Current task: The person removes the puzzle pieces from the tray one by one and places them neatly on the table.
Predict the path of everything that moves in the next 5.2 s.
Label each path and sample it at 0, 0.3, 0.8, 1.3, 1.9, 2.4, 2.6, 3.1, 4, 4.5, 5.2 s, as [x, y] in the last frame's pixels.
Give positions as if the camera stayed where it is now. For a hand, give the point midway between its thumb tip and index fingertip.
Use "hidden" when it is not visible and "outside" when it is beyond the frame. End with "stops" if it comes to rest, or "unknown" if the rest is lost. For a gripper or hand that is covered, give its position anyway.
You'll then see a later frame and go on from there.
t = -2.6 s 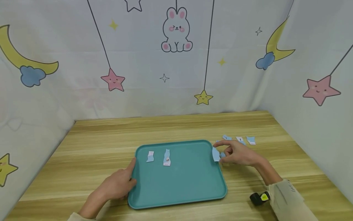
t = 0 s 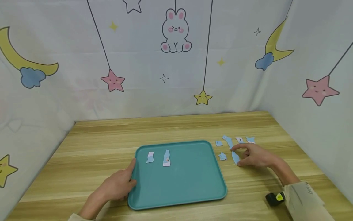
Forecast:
right hand: [230, 156] [230, 153] [216, 150] [201, 152] [186, 153] [179, 154] [178, 154] [176, 154] [168, 157] [166, 157] [165, 157]

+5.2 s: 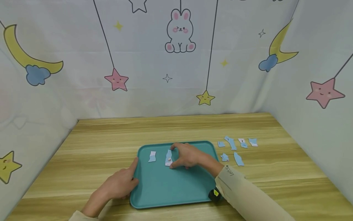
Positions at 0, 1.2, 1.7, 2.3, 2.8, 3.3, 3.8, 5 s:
long blue and white puzzle piece: [169, 158] [169, 158] [171, 158] [170, 158] [171, 158] [172, 156] [183, 153] [207, 155]
right hand: [167, 157] [168, 156] [169, 157] [169, 157] [169, 156] [172, 155] [181, 152] [204, 154]

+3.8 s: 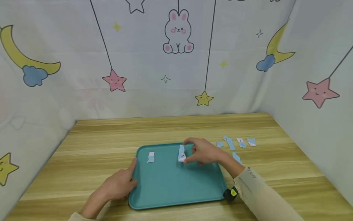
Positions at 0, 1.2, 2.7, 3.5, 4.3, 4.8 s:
long blue and white puzzle piece: [181, 153] [205, 155] [221, 157] [230, 157] [239, 157] [245, 157]
right hand: [180, 152] [203, 154] [218, 156] [228, 156] [237, 156] [242, 156]

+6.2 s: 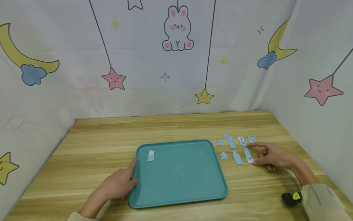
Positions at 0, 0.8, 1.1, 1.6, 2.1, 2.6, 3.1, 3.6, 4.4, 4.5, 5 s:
right hand: [245, 153] [240, 150] [231, 150] [217, 151] [205, 151] [195, 151] [186, 151] [178, 152] [170, 154] [170, 155] [165, 156]

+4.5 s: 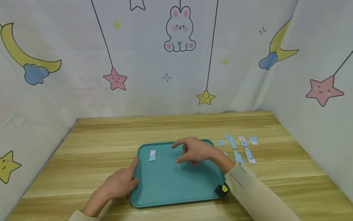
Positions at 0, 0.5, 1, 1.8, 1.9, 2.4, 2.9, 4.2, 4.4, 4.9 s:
short blue and white puzzle piece: [152, 155] [152, 155] [152, 155] [152, 155] [152, 155] [152, 156] [152, 156] [155, 155] [157, 154] [168, 153]
right hand: [171, 155] [167, 156] [162, 156] [154, 155] [153, 155] [152, 155] [151, 155] [155, 153] [156, 152] [168, 152]

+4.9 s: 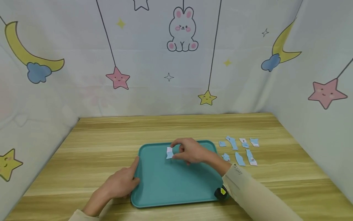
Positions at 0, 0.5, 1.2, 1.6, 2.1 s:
short blue and white puzzle piece: [169, 153] [185, 153] [218, 151] [237, 150] [255, 153]
right hand: [169, 152] [183, 153] [216, 151] [234, 150] [251, 151]

